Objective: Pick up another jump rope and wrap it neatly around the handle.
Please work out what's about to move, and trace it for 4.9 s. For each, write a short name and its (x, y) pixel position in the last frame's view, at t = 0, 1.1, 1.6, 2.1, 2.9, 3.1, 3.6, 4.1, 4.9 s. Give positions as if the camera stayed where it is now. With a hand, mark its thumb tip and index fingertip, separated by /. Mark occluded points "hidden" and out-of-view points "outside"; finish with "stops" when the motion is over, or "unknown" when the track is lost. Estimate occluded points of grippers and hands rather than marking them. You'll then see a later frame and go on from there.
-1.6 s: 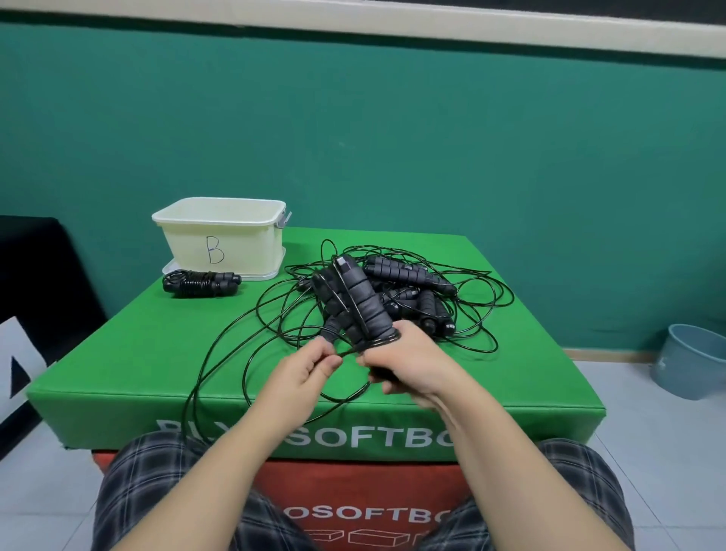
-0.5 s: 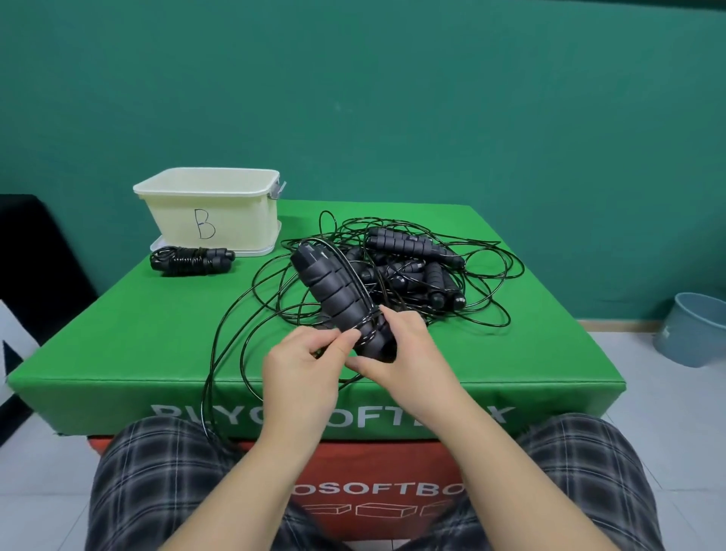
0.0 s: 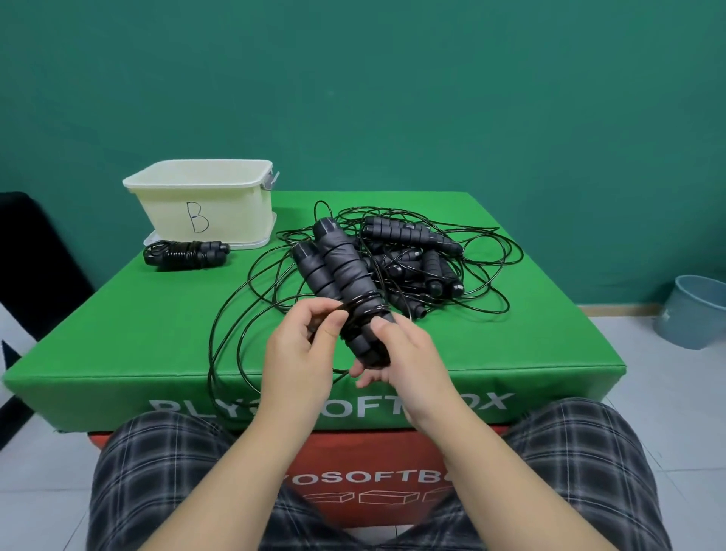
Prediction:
black jump rope with foam handles: (348, 295) (346, 310) (343, 298) (340, 310) (345, 301) (351, 292) (333, 307) (337, 314) (340, 301)
left hand: (340, 311)/(340, 308) (338, 335)/(345, 363) (350, 318)/(336, 316) (341, 332)/(343, 364) (334, 324)/(345, 352) (325, 326)/(342, 320) (324, 318)/(307, 361) (326, 325)/(323, 349) (325, 312)/(329, 347)
right hand: (364, 318)/(354, 323) (347, 335)/(379, 285) (374, 301)/(359, 311) (377, 304)/(360, 332) (346, 336)/(381, 275) (361, 315)/(374, 286) (360, 304)/(349, 314) (330, 363)/(360, 287) (362, 310)/(343, 323)

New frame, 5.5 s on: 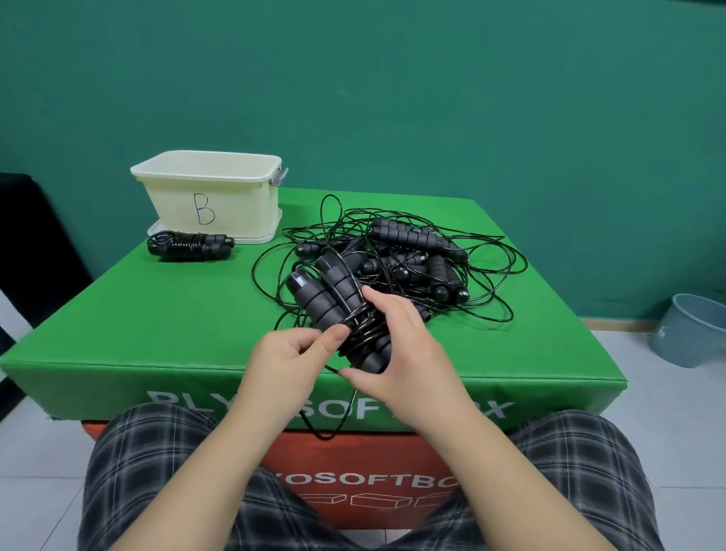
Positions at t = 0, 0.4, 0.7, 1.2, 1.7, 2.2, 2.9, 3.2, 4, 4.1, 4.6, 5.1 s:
black jump rope with foam handles: (347, 315) (364, 311) (348, 313) (328, 308) (358, 297) (370, 288) (366, 310) (360, 306) (369, 299) (372, 297) (348, 309) (341, 303)
left hand: (348, 322)/(315, 369) (333, 331)/(342, 321) (331, 322)/(335, 336) (346, 313)/(322, 317) (309, 317)/(324, 310) (292, 285)/(310, 280) (328, 320)/(346, 329) (336, 316)/(359, 324) (342, 323)/(356, 312) (331, 321)/(340, 319) (331, 311)/(332, 340) (336, 308)/(313, 342)
right hand: (335, 372)/(358, 284) (350, 354)/(388, 299) (354, 353)/(363, 304) (358, 324)/(340, 292) (351, 327)/(373, 259) (364, 300)/(385, 238) (369, 310)/(365, 293) (362, 301)/(361, 282) (362, 327)/(372, 265) (367, 324)/(375, 269) (361, 318)/(380, 281) (329, 359)/(358, 265)

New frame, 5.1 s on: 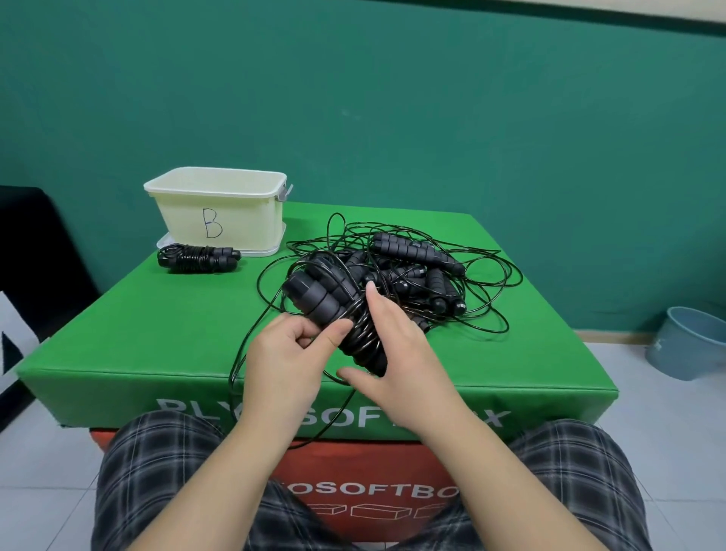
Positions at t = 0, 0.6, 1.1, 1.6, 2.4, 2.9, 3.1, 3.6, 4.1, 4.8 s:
black jump rope with foam handles: (346, 315) (374, 317) (353, 325) (353, 318) (359, 315) (343, 322) (354, 325) (369, 323) (351, 331) (371, 327)
left hand: (341, 319)/(320, 351) (344, 326)/(342, 331) (335, 338)/(346, 333) (349, 319)/(326, 334) (332, 312)/(341, 334) (330, 314)/(322, 350) (345, 326)/(335, 354) (347, 326)/(337, 323) (332, 320)/(334, 335) (341, 339)/(350, 347)
right hand: (334, 367)/(362, 279) (360, 348)/(373, 302) (366, 353)/(358, 331) (337, 369)/(370, 287) (359, 347)/(360, 289) (353, 335)/(355, 283) (336, 375)/(367, 283) (351, 357)/(375, 292) (352, 344)/(358, 288) (356, 360)/(386, 281)

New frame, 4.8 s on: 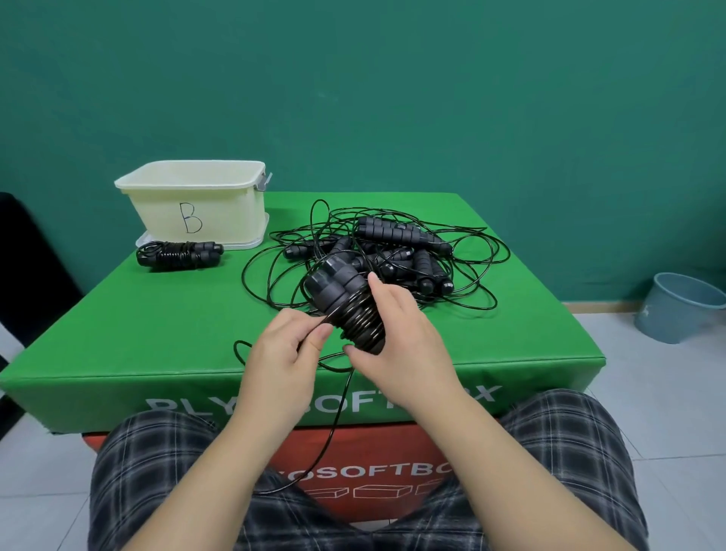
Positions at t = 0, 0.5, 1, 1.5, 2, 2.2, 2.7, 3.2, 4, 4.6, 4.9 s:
black jump rope with foam handles: (354, 311) (344, 313) (332, 322) (355, 318) (349, 329) (345, 331) (340, 328) (363, 335) (348, 365) (343, 367) (340, 373)
left hand: (324, 326)/(334, 333) (307, 309)/(312, 300) (303, 308)/(302, 329) (333, 310)/(329, 310) (314, 299)/(321, 308) (306, 315)/(337, 322) (317, 297)/(314, 309) (327, 323)/(329, 319) (337, 321)/(328, 331) (293, 314)/(334, 322) (330, 317)/(318, 328)
right hand: (341, 346)/(367, 265) (336, 337)/(344, 282) (345, 312)/(331, 271) (331, 333)/(360, 267) (335, 335)/(347, 290) (340, 330)/(335, 292) (317, 336)/(308, 285) (344, 351)/(354, 259) (338, 346)/(322, 313) (344, 335)/(338, 300) (339, 335)/(327, 315)

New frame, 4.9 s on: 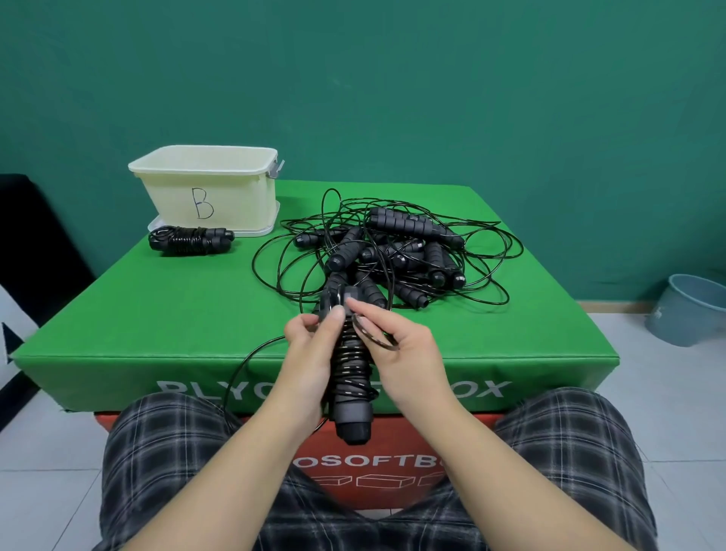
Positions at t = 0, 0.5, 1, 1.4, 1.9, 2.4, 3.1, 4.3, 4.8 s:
black jump rope with foam handles: (351, 361) (347, 367) (335, 366) (352, 371) (345, 370) (356, 375) (350, 381) (343, 379) (357, 378)
left hand: (342, 305)/(329, 316) (353, 305)/(352, 316) (328, 300)/(345, 321) (359, 308)/(358, 325) (345, 308)/(349, 322) (357, 310)/(361, 327) (354, 326)/(345, 330) (318, 321)/(323, 325) (337, 323)/(334, 325)
right hand: (351, 324)/(340, 302) (348, 321)/(353, 326) (345, 336)/(339, 331) (406, 284)/(376, 323) (374, 306)/(367, 278) (380, 307)/(379, 270) (358, 330)/(355, 302) (353, 338)/(347, 322) (368, 329)/(353, 310)

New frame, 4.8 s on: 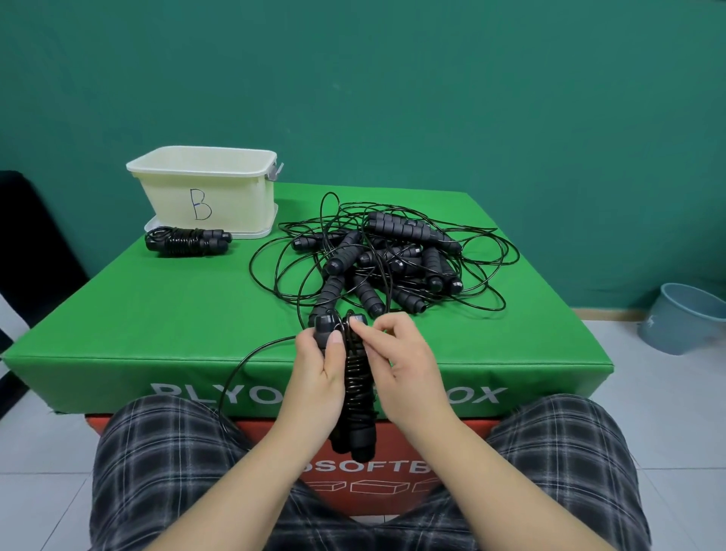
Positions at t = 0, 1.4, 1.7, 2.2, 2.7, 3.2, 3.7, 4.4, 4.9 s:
black jump rope with foam handles: (355, 383) (362, 366) (347, 356) (346, 353) (356, 355) (355, 360) (362, 360) (373, 337) (364, 326)
left hand: (335, 327)/(333, 329) (325, 306)/(341, 305) (307, 310)/(323, 313) (307, 310)/(321, 310) (331, 306)/(338, 317) (331, 321)/(335, 319) (327, 305)/(309, 328) (348, 318)/(334, 360) (365, 330)/(347, 365)
right hand: (366, 333)/(352, 314) (374, 318)/(365, 302) (333, 345)/(351, 275) (330, 351)/(344, 286) (356, 339)/(336, 308) (352, 341)/(346, 298) (362, 350)/(345, 325) (343, 359)/(370, 296) (366, 344)/(390, 283)

